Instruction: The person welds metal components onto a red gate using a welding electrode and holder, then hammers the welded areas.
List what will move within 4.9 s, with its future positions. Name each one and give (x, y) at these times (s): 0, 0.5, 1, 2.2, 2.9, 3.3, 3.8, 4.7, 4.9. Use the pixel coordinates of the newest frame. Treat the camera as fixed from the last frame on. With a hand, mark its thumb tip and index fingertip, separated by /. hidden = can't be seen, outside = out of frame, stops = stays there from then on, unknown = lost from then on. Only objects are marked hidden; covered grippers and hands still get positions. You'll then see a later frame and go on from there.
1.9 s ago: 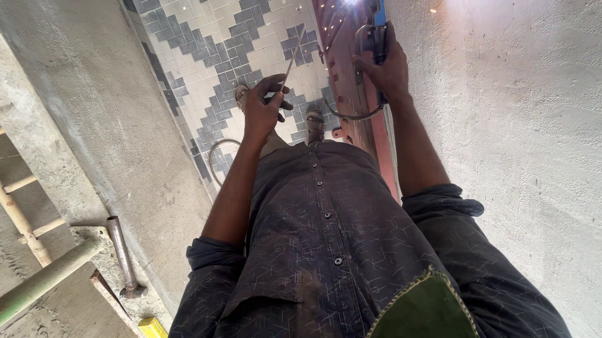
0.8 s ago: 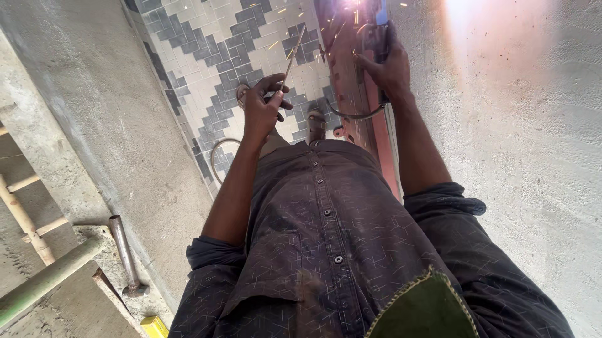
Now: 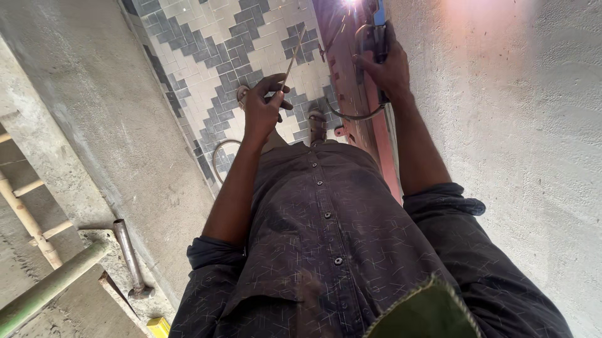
blue and black electrode holder: (376, 39) (382, 58) (329, 106) (317, 172) (354, 137) (371, 136) (372, 117) (375, 94) (393, 118)
metal-handled hammer: (130, 260) hidden hidden (128, 262) (174, 287) (318, 271) (306, 61) (316, 47) (350, 24)
thin welding rod: (291, 64) (290, 33) (323, 84) (314, 153) (370, 122) (379, 119) (367, 102) (373, 78) (395, 100)
left hand: (281, 93)/(284, 76) (292, 61)/(283, 71) (300, 109)/(299, 90) (300, 164)/(313, 164) (346, 125)/(355, 109) (360, 118)/(375, 107) (355, 102)/(367, 82) (332, 38)/(371, 47) (365, 82)/(373, 78)
right hand: (356, 60)/(386, 20) (382, 61)/(389, 47) (318, 109)/(329, 104) (140, 261)/(119, 272) (187, 284)/(183, 282) (306, 233)/(317, 237) (293, 91)/(319, 68) (305, 55)/(318, 38) (341, 36)/(364, 11)

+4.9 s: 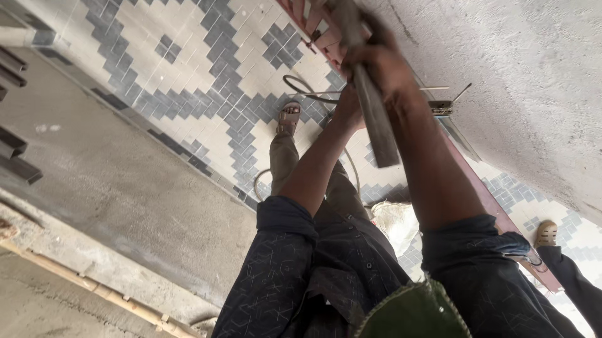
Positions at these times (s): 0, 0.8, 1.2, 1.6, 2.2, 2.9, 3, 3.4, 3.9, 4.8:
blue and black electrode holder: (438, 109) (436, 108) (390, 92) (322, 105) (215, 214) (222, 212) (213, 213) (161, 230) (257, 153) (390, 9)
metal-handled hammer: (365, 75) (372, 63) (409, 96) (405, 182) (272, 215) (172, 274) (162, 279) (158, 269) stops
thin welding rod: (431, 88) (427, 87) (357, 131) (296, 168) (218, 216) (258, 274) (255, 276) (179, 246) (227, 193) (259, 141)
left hand: (388, 88)/(391, 73) (384, 96)/(378, 87) (379, 95)/(378, 76) (306, 126)/(295, 122) (231, 224)/(230, 229) (251, 242)/(250, 242) (246, 243)/(246, 244) (181, 251)/(184, 241) (226, 215)/(230, 195) (272, 160)/(268, 153)
right hand: (345, 67)/(353, 19) (360, 57)/(375, 3) (397, 111)/(420, 46) (396, 206)/(402, 155) (275, 244)/(241, 225) (177, 279)/(165, 291) (166, 286)/(148, 301) (185, 243)/(170, 219) (258, 194)/(270, 128) (379, 64)/outside

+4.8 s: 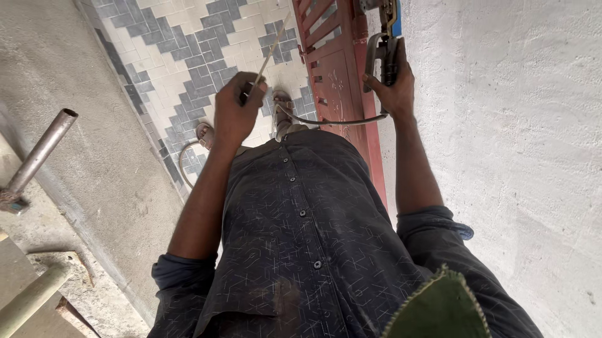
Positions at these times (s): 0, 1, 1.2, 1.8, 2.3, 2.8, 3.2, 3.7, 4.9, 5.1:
thin welding rod: (263, 66) (275, 266) (276, 188) (279, 33) (291, 31) (292, 32) (295, 34) (297, 32) (303, 30) (305, 32)
left hand: (265, 87)/(263, 81) (313, 254)/(348, 248) (302, 135)/(326, 120) (268, 55)/(280, 51) (273, 63)/(279, 55) (275, 63)/(280, 56) (279, 62)/(283, 55) (280, 62)/(285, 55) (285, 60)/(291, 53) (288, 59)/(294, 53)

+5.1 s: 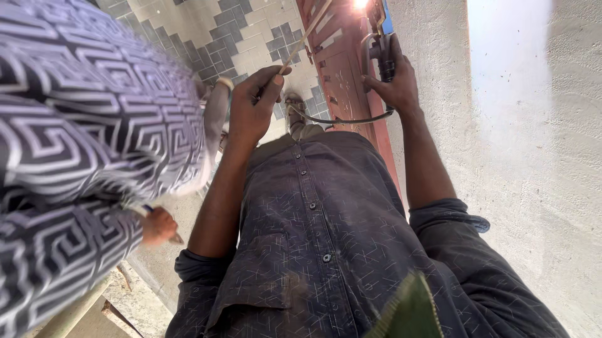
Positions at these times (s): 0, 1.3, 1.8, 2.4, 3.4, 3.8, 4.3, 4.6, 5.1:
blue and black electrode holder: (383, 43) (385, 41) (385, 42) (385, 44) (385, 44) (384, 45) (382, 42) (381, 44) (387, 81)
thin welding rod: (296, 49) (297, 49) (294, 53) (294, 57) (293, 57) (293, 57) (290, 56) (284, 55) (182, 73)
left hand: (281, 77)/(288, 69) (284, 76)/(290, 68) (282, 80)/(288, 73) (282, 84)/(287, 76) (282, 84)/(288, 75) (282, 84)/(287, 76) (279, 84)/(285, 76) (271, 83)/(277, 75) (181, 87)/(191, 85)
right hand: (364, 81)/(396, 36) (365, 80)/(398, 35) (366, 80)/(398, 36) (366, 80)/(397, 35) (368, 81)/(395, 35) (367, 83)/(394, 36) (365, 82)/(396, 35) (365, 81)/(396, 35) (408, 90)/(387, 77)

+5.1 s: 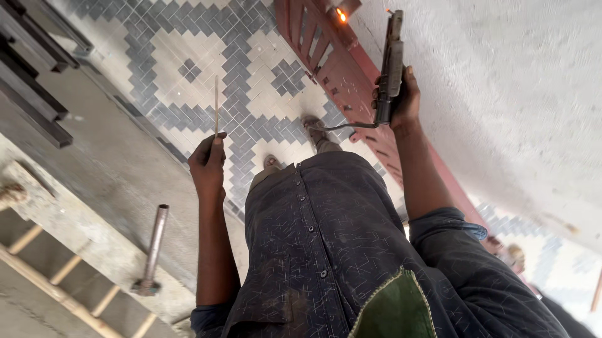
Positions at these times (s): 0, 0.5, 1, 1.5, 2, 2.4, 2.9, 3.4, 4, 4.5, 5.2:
blue and black electrode holder: (389, 69) (388, 170) (405, 234) (401, 235) (369, 226) (335, 225) (337, 232) (349, 257) (347, 257) (344, 253) (345, 240)
thin welding rod: (216, 127) (262, 143) (319, 176) (322, 203) (298, 194) (303, 188) (325, 189) (349, 203) (336, 182) (346, 190) (363, 205)
left hand: (218, 137)/(226, 134) (255, 152)/(259, 155) (337, 181)/(328, 175) (337, 204)/(330, 202) (312, 194)/(304, 194) (321, 194)/(314, 186) (334, 198)/(329, 188) (361, 218)/(355, 207) (327, 172)/(329, 193) (340, 161)/(332, 193) (363, 176)/(346, 195)
right hand: (412, 68)/(388, 66) (400, 178)/(383, 164) (409, 253)/(401, 223) (391, 243)/(393, 232) (355, 238)/(362, 223) (330, 240)/(330, 223) (329, 250)/(323, 230) (345, 279)/(336, 248) (339, 279)/(333, 249) (338, 276)/(332, 246) (323, 253)/(344, 244)

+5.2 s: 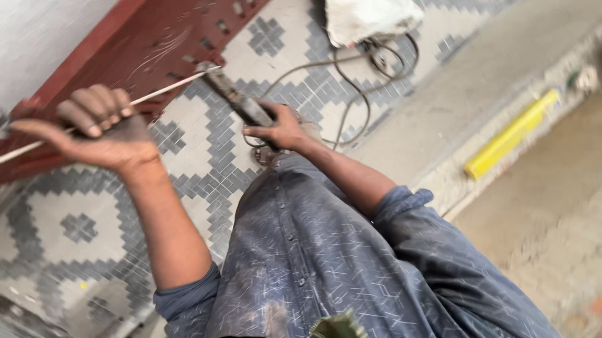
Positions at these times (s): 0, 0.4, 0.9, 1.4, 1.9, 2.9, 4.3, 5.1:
blue and black electrode holder: (239, 101) (289, 85) (290, 65) (256, 65) (250, 87) (253, 108) (235, 172) (156, 229)
thin welding rod: (108, 113) (163, 28) outside (171, 62) (179, 129) (190, 153) (191, 230) outside
thin welding rod: hidden hidden hidden hidden hidden hidden (438, 62) (190, 36)
left hand: (20, 135)/(94, 138) (171, 75)/(196, 36) (301, 95)/(290, 71) (272, 59)/(252, 66) (258, 74)/(244, 86) (269, 97)/(249, 109) (246, 157)/(231, 164) (177, 216)/(162, 220)
right hand: (248, 131)/(255, 98) (283, 111)/(289, 81) (326, 83)/(310, 58) (551, 76)/(554, 75) (557, 87)/(567, 87) (569, 77)/(579, 76) outside (181, 44)/(182, 52)

